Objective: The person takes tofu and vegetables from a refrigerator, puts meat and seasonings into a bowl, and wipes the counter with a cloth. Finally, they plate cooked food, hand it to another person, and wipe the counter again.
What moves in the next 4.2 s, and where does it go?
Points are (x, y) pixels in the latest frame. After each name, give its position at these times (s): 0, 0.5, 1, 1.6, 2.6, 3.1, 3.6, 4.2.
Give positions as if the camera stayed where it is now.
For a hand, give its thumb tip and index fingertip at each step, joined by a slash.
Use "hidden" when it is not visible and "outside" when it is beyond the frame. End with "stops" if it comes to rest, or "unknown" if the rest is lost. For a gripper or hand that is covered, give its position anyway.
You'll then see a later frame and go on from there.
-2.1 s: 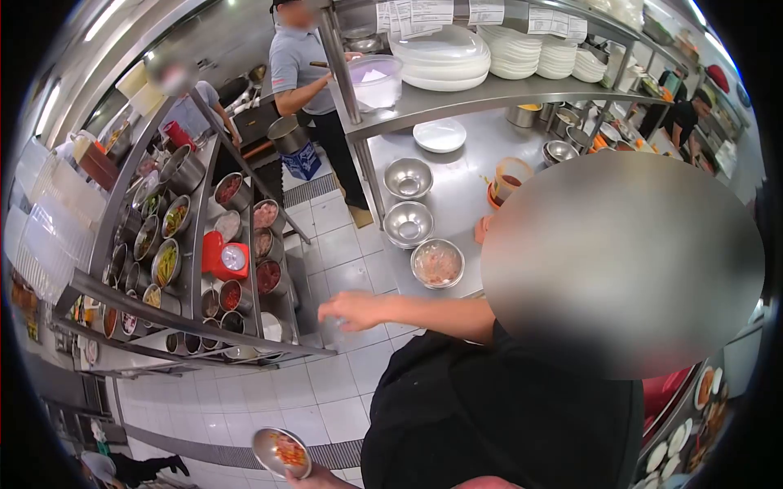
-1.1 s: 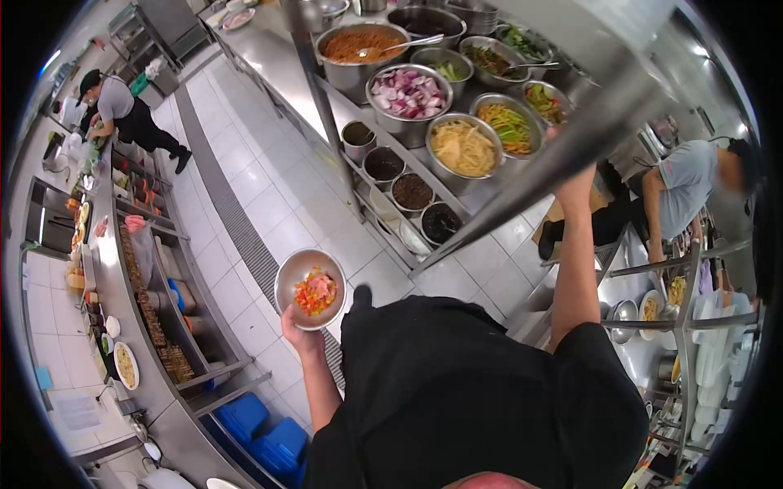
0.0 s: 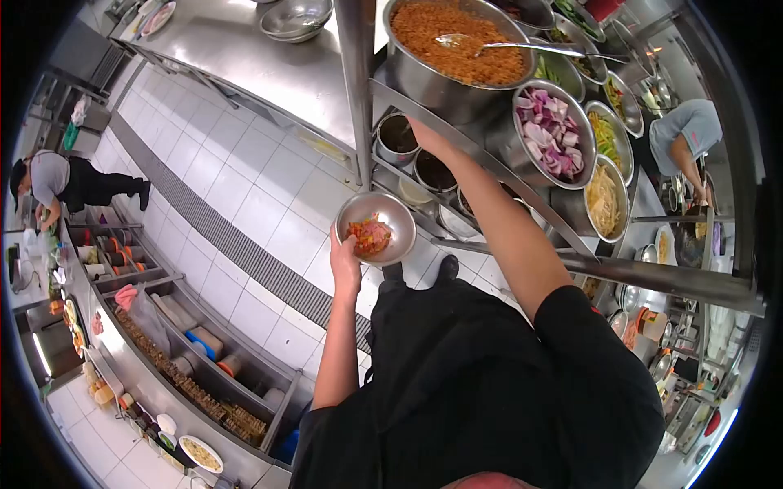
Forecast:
steel bowl with meat and diced peppers: (374, 229) (374, 179) (369, 185) (395, 191) (386, 203) (367, 230) (377, 224) (389, 217)
long metal seasoning spoon: (405, 128) (408, 132) (412, 136) (427, 201) (437, 170) (423, 129) (443, 168) (441, 174)
left hand: (351, 236)/(344, 212) (357, 186)/(344, 165) (352, 193)/(342, 173) (367, 201)/(360, 174) (360, 210)/(349, 186) (348, 241)/(340, 216) unknown
right hand: (409, 114)/(417, 114) (410, 124)/(412, 126) (453, 141)/(435, 146) (454, 233)/(452, 225) (478, 178)/(468, 174) (440, 145)/(443, 148) (460, 174)/(454, 166) (463, 182)/(456, 178)

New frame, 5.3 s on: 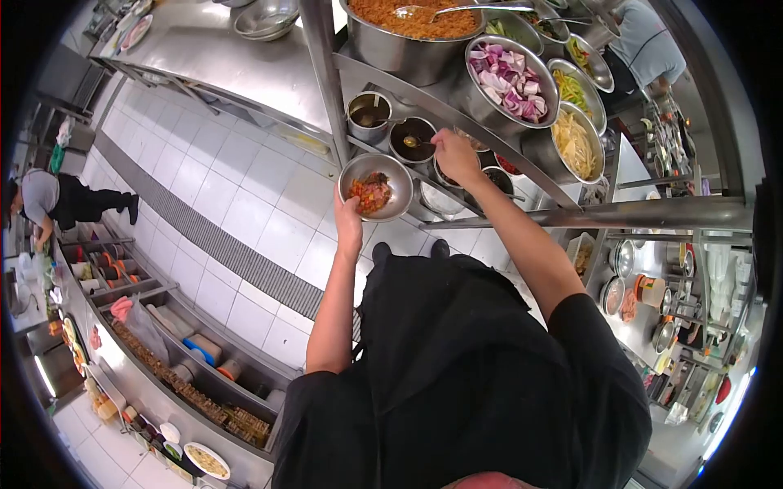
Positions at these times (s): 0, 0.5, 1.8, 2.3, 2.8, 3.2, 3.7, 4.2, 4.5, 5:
steel bowl with meat and diced peppers: (374, 187) (366, 187) (364, 256) (398, 270) (436, 285) (555, 320) (583, 369) (594, 371) (610, 357) (630, 328)
white paper bowl: hidden hidden hidden hidden hidden (586, 330) (581, 386) (589, 384) (598, 368) (617, 350)
left hand: (356, 196)/(349, 172) (347, 197)/(340, 174) (349, 269)/(340, 244) unknown

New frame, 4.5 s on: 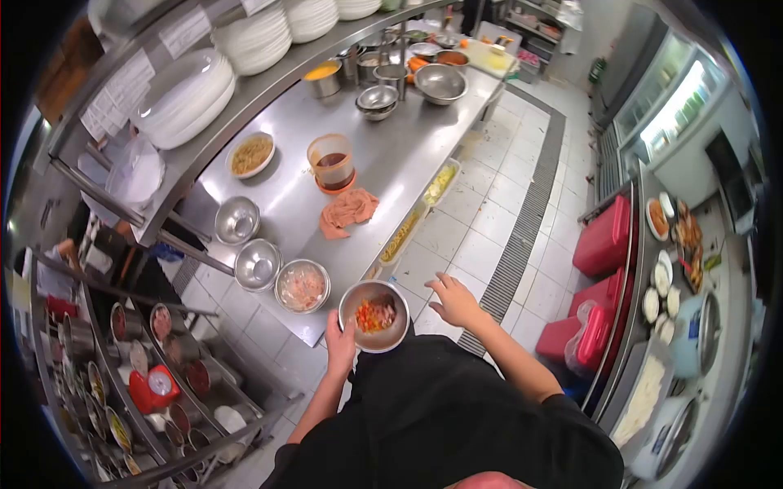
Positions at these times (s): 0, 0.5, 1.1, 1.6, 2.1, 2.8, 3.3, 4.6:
steel bowl with meat and diced peppers: (373, 315) (333, 272) (328, 256) (286, 219) (309, 215) (337, 287) (365, 349) (291, 195)
white paper bowl: (382, 348) (365, 299) (347, 239) hidden hidden hidden hidden (302, 209)
small wooden bucket: hidden hidden hidden hidden hidden hidden (78, 290) (310, 214)
orange cloth: (347, 211) (345, 211) (305, 137) (332, 147) (383, 147) stops
left hand: (351, 316)/(348, 310) (316, 281)/(311, 276) (329, 273)/(321, 277) (291, 228)/(277, 241) (311, 223)/(299, 227) unknown
right hand: (432, 302)/(429, 282) (345, 219)/(335, 208) (312, 124)/(306, 124) (345, 146)/(340, 149) (386, 11)/(380, 10) unknown

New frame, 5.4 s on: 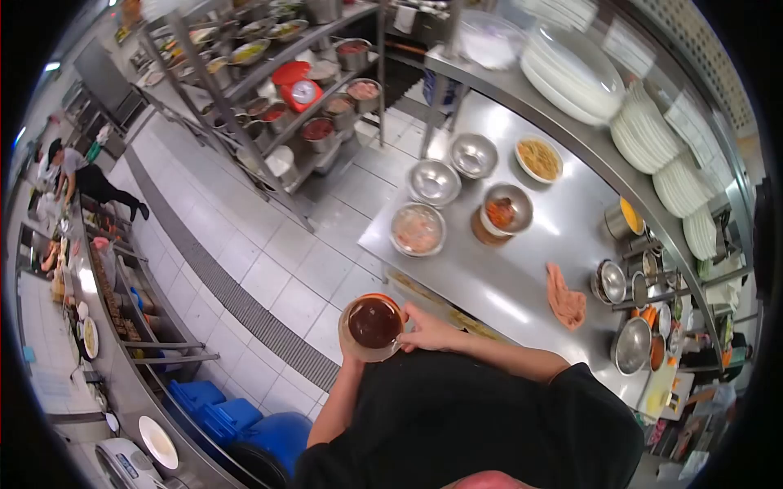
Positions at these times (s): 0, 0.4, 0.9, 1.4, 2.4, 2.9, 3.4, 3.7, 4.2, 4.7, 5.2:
steel bowl with meat and diced peppers: (507, 209) (507, 209) (507, 209) (507, 209) (507, 209) (507, 209) (507, 209) (507, 209) (550, 205) (577, 199) (577, 199)
white paper bowl: (488, 225) (488, 225) (488, 225) (488, 225) (488, 225) (488, 225) (488, 225) (488, 225) (543, 225) (574, 214) (574, 214)
small wooden bucket: (486, 232) (486, 232) (486, 232) (486, 232) (486, 232) (486, 232) (486, 232) (486, 232) (538, 233) (567, 220) (567, 220)
orange cloth: (565, 300) (565, 300) (565, 300) (565, 300) (565, 300) (565, 300) (565, 300) (565, 300) (565, 300) (568, 300) (481, 239)
plastic tub of dark sauce: (372, 326) (264, 326) (188, 276) (169, 182) hidden hidden hidden hidden hidden hidden hidden
left hand: (352, 316)/(361, 304) (232, 324)/(240, 309) (170, 274)/(174, 264) (156, 183)/(159, 180) (210, 95)/(211, 99) (211, 137)/(210, 136) (294, 194)/(306, 192) (454, 231)/(465, 228) (540, 227)/(539, 215) (570, 313)/(578, 307) (500, 242)/(499, 225)
right hand: (397, 330)/(404, 317) (325, 286)/(330, 281) (275, 202)/(279, 206) (288, 159)/(292, 162) (246, 224)/(253, 231) (237, 287)/(238, 290) (286, 322)/(296, 329) (307, 351)/(315, 355) (285, 405)/(285, 408) (439, 457)/(444, 458) (565, 313)/(564, 307)

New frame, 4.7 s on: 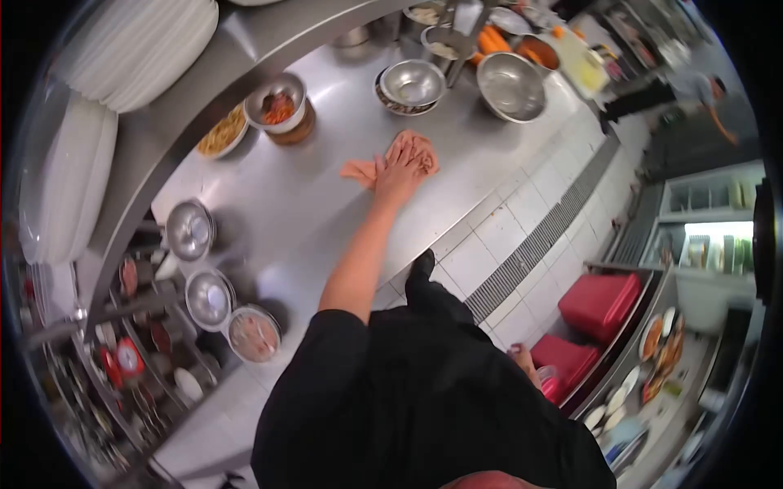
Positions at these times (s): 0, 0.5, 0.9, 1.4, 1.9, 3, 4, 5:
white paper bowl: (285, 126) (285, 126) (272, 121) (285, 104) stops
small wooden bucket: (294, 132) (294, 132) (276, 132) (291, 112) stops
orange cloth: (401, 160) (281, 255) (247, 235) (253, 242) (296, 253) (307, 255) stops
white oval plate of noodles: (221, 132) (221, 132) (221, 132) (233, 140) (265, 181) (339, 420) (386, 350) (488, 351)
small empty steel bowl: (190, 230) (190, 230) (190, 230) (190, 230) (190, 230) (190, 230) (599, 53) hidden
steel bowl of white starch: hidden hidden hidden hidden hidden hidden (559, 5) (518, 16)
left hand: (418, 171)/(417, 154) (288, 240)/(268, 234) (246, 220)/(225, 218) (257, 228)/(234, 223) (303, 246)/(273, 241) (392, 436)/(363, 431) (456, 363)/(410, 359) (550, 356)/(507, 365)
right hand: (507, 349)/(512, 341) (411, 195)/(404, 186) (273, 133)/(272, 136) (238, 128)/(235, 129) (299, 185)/(289, 181) (217, 233)/(216, 229) (605, 52)/(602, 49) (536, 24)/(537, 18)

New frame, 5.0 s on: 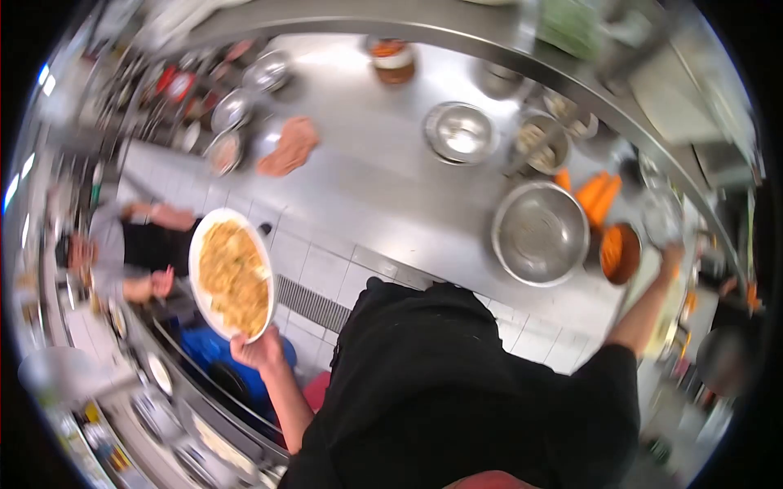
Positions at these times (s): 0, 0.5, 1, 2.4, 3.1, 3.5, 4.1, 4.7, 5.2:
orange cloth: (289, 147) (289, 147) (289, 147) (319, 32) (391, 130) (415, 83) (434, 55) (372, 114) hidden
white oval plate of noodles: (232, 275) (222, 296) (189, 286) hidden hidden hidden hidden hidden hidden
steel bowl of white starch: (661, 218) (577, 204) (234, 158) (228, 153) (222, 148) stops
left hand: (243, 336)/(232, 300) (233, 340)/(224, 311) (201, 320)/(198, 306) (242, 176)/(237, 178) (237, 173)/(229, 181) (238, 172)/(227, 177) (238, 173)/(232, 177) (241, 173)/(232, 182) (281, 216)/(280, 211)
right hand: (666, 241)/(672, 239) (596, 227)/(603, 208) (244, 161)/(246, 153) (310, 38)/(316, 29) (387, 114)/(391, 102) (401, 63)/(404, 60) (408, 45)/(410, 36) (366, 124)/(364, 106) (448, 392)/(448, 393)

